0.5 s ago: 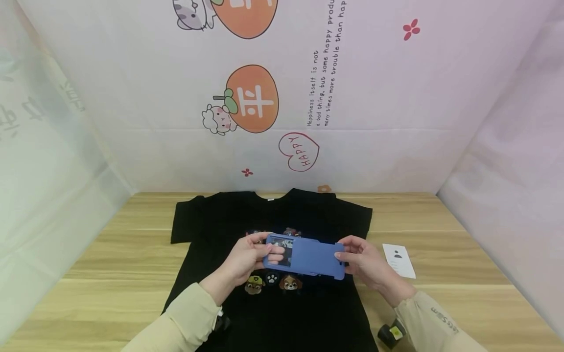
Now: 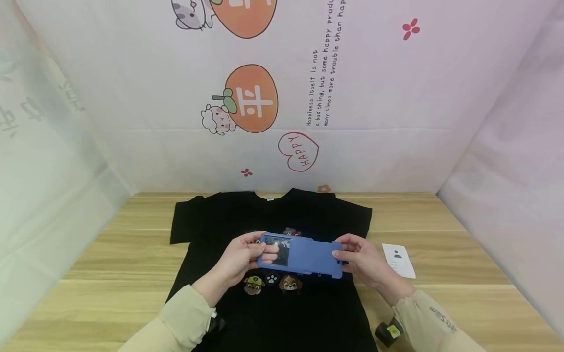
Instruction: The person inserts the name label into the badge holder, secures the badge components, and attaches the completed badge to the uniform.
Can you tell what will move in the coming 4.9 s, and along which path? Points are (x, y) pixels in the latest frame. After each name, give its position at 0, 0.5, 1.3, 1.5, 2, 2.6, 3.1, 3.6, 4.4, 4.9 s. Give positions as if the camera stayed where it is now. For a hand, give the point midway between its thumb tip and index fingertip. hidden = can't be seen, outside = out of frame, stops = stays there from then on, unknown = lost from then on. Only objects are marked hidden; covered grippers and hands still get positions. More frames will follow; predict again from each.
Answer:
blue badge holder frame with clear window: (286, 252) (276, 251) (242, 225) (237, 224) (231, 225) (240, 226) (242, 226) (245, 228) (250, 227) (260, 231)
solid blue badge holder back cover: (316, 256) (317, 255) (305, 253) (294, 259) (270, 291) (267, 303) stops
left hand: (273, 239) (263, 236) (227, 219) (222, 219) (217, 220) (224, 220) (226, 221) (230, 222) (236, 222) (246, 226)
right hand: (338, 249) (339, 246) (325, 240) (313, 243) (285, 269) (281, 279) (281, 283) (287, 271) (308, 252) (338, 254)

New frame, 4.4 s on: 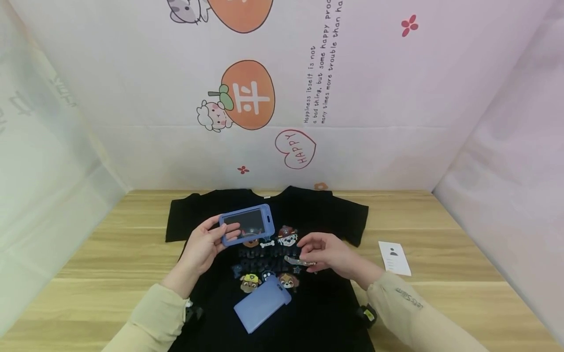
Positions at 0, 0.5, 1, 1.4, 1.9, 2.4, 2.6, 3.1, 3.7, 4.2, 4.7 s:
blue badge holder frame with clear window: (247, 225) (257, 229) (261, 232) (262, 234) (263, 235) stops
left hand: (233, 220) (243, 224) (247, 226) (248, 228) (249, 228) stops
right hand: (305, 251) (335, 252) (371, 242) (390, 239) (392, 241) (391, 248) (392, 250) (390, 251) (391, 251) (390, 254) (385, 250)

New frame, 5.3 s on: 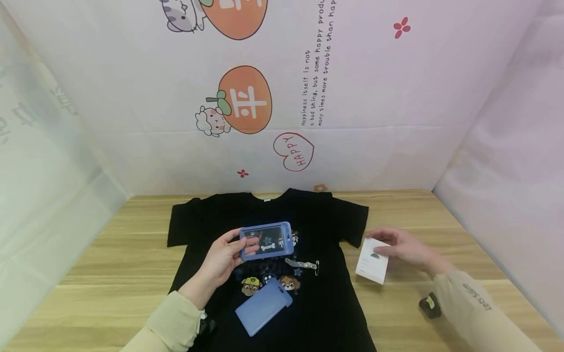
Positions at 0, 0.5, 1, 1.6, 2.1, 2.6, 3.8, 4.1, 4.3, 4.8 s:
blue badge holder frame with clear window: (266, 242) (273, 242) (282, 244) (288, 246) (288, 247) (288, 248) (292, 247) stops
white ID name card: (373, 261) (356, 253) (338, 245) (319, 238) (318, 239) (320, 242) (311, 235) (303, 238) (299, 240) (294, 243)
left hand: (253, 234) (259, 234) (267, 236) (274, 238) (274, 239) (273, 240) (277, 238) stops
right hand: (376, 244) (363, 239) (347, 232) (331, 227) (340, 227) (342, 237) (333, 233) (324, 229) (319, 230) (315, 235)

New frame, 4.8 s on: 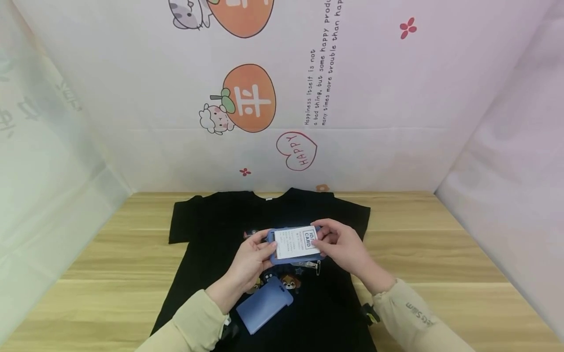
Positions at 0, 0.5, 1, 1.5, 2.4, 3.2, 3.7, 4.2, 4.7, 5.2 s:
blue badge holder frame with clear window: (295, 245) (295, 247) (294, 247) (293, 249) (272, 251) (225, 250) (210, 251) stops
white ID name card: (296, 242) (294, 245) (290, 246) (290, 248) (269, 250) (222, 250) (206, 251) stops
left hand: (280, 235) (281, 237) (278, 237) (278, 239) (257, 241) (209, 242) (193, 244) stops
right hand: (317, 235) (314, 237) (312, 239) (312, 238) (306, 242) (292, 258) (277, 270) (271, 287) (272, 295) (272, 297)

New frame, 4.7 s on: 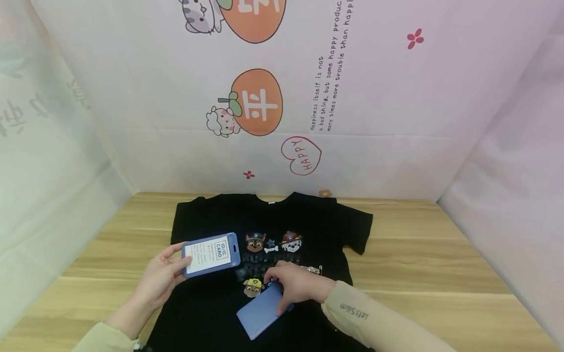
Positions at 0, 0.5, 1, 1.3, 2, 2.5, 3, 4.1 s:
blue badge holder frame with clear window: (211, 254) (212, 256) (215, 253) (219, 251) (240, 245) (256, 248) (261, 248) (265, 248)
solid blue badge holder back cover: (264, 310) (264, 309) (266, 305) (270, 294) (290, 259) (295, 244) (298, 244) (306, 245)
white ID name card: (208, 254) (209, 256) (211, 252) (215, 251) (236, 245) (252, 248) (255, 247) (259, 247)
left hand: (195, 248) (195, 248) (198, 246) (203, 244) (223, 239) (241, 239) (245, 239) (250, 239)
right hand: (275, 299) (275, 300) (276, 285) (283, 282) (306, 247) (312, 236) (316, 235) (324, 236)

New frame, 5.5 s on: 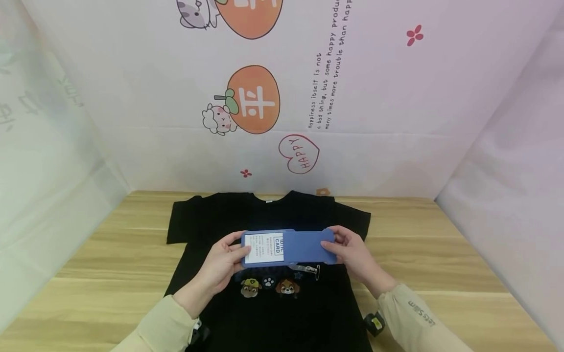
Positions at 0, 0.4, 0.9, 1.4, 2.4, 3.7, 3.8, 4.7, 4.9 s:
blue badge holder frame with clear window: (269, 247) (268, 248) (267, 248) (267, 249) (277, 250) stops
solid blue badge holder back cover: (310, 247) (310, 247) (308, 247) (305, 248) (297, 250) (295, 248) stops
left hand: (255, 238) (255, 238) (253, 238) (254, 238) (264, 240) (264, 239) (264, 239) (267, 240) (269, 241)
right hand: (328, 238) (327, 239) (324, 239) (322, 240) (316, 242) (321, 238) (321, 238) (316, 240) (316, 241)

